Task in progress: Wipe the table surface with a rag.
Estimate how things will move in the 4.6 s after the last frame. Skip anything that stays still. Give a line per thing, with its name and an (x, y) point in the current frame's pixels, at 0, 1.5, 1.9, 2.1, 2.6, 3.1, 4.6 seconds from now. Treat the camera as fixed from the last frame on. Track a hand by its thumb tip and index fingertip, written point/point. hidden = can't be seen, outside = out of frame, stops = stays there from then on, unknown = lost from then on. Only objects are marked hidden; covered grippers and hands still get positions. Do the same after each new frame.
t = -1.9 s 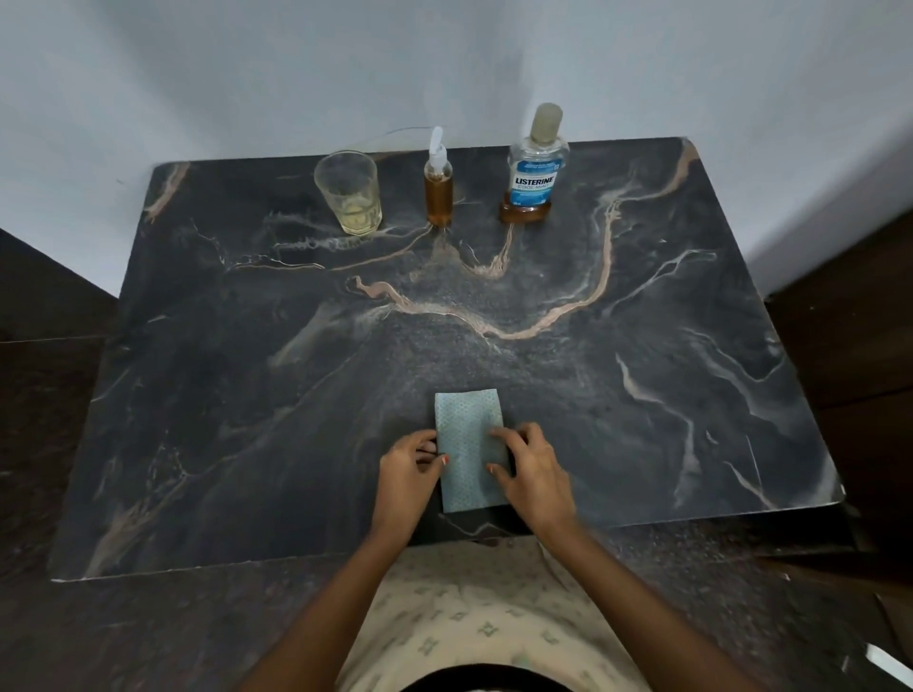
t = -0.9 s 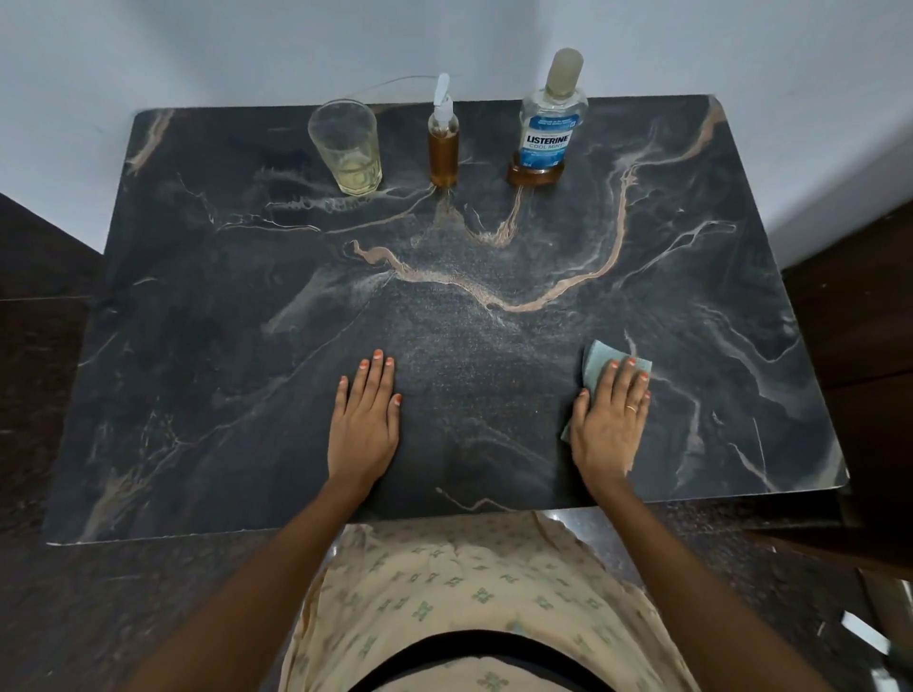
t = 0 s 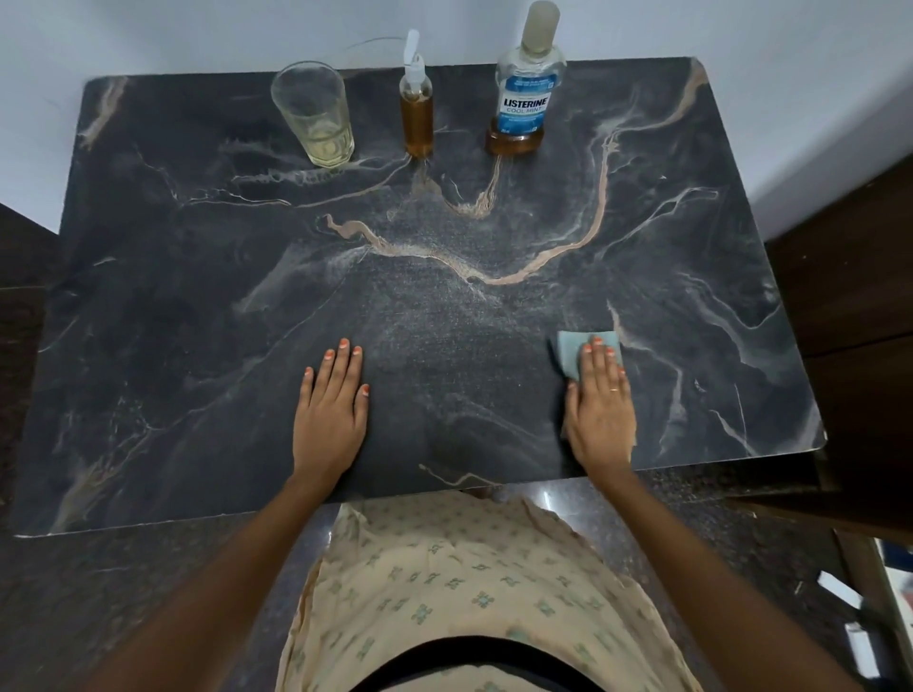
folded blue-green rag: (593, 385) (473, 420) (629, 384) (593, 337) (531, 364) (511, 273) (487, 293)
right hand: (571, 382)/(584, 348) (459, 437)/(455, 400) (608, 377)/(622, 345) (573, 327)/(590, 298) (513, 371)/(512, 334) (490, 267)/(502, 238) (472, 299)/(466, 269)

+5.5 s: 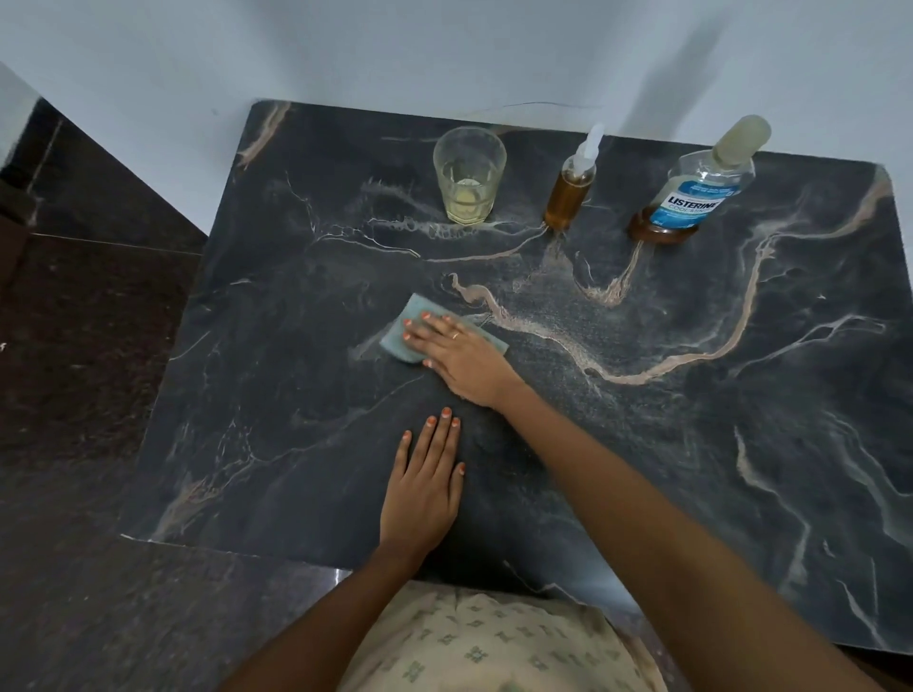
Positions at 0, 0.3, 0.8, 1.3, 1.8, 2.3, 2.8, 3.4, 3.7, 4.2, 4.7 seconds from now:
folded blue-green rag: (442, 341) (523, 362) (504, 336) (706, 357) (558, 391) (522, 455) (540, 404) (511, 467) (500, 461) (413, 330) (381, 200)
left hand: (455, 465)/(447, 427) (456, 465)/(446, 425) (456, 466)/(448, 426) (457, 464)/(449, 423) (457, 464)/(449, 423) (457, 466)/(446, 426) (459, 465)/(449, 426) (497, 466)/(481, 453) (489, 461)/(476, 452) (397, 323)/(384, 307) (360, 209)/(363, 188)
right hand: (426, 353)/(405, 325) (511, 375)/(486, 350) (486, 341)/(480, 305) (691, 352)/(695, 320) (538, 390)/(543, 351) (509, 468)/(490, 432) (527, 404)/(519, 368) (534, 458)/(532, 432) (519, 453)/(514, 428) (433, 328)/(431, 318) (403, 213)/(403, 204)

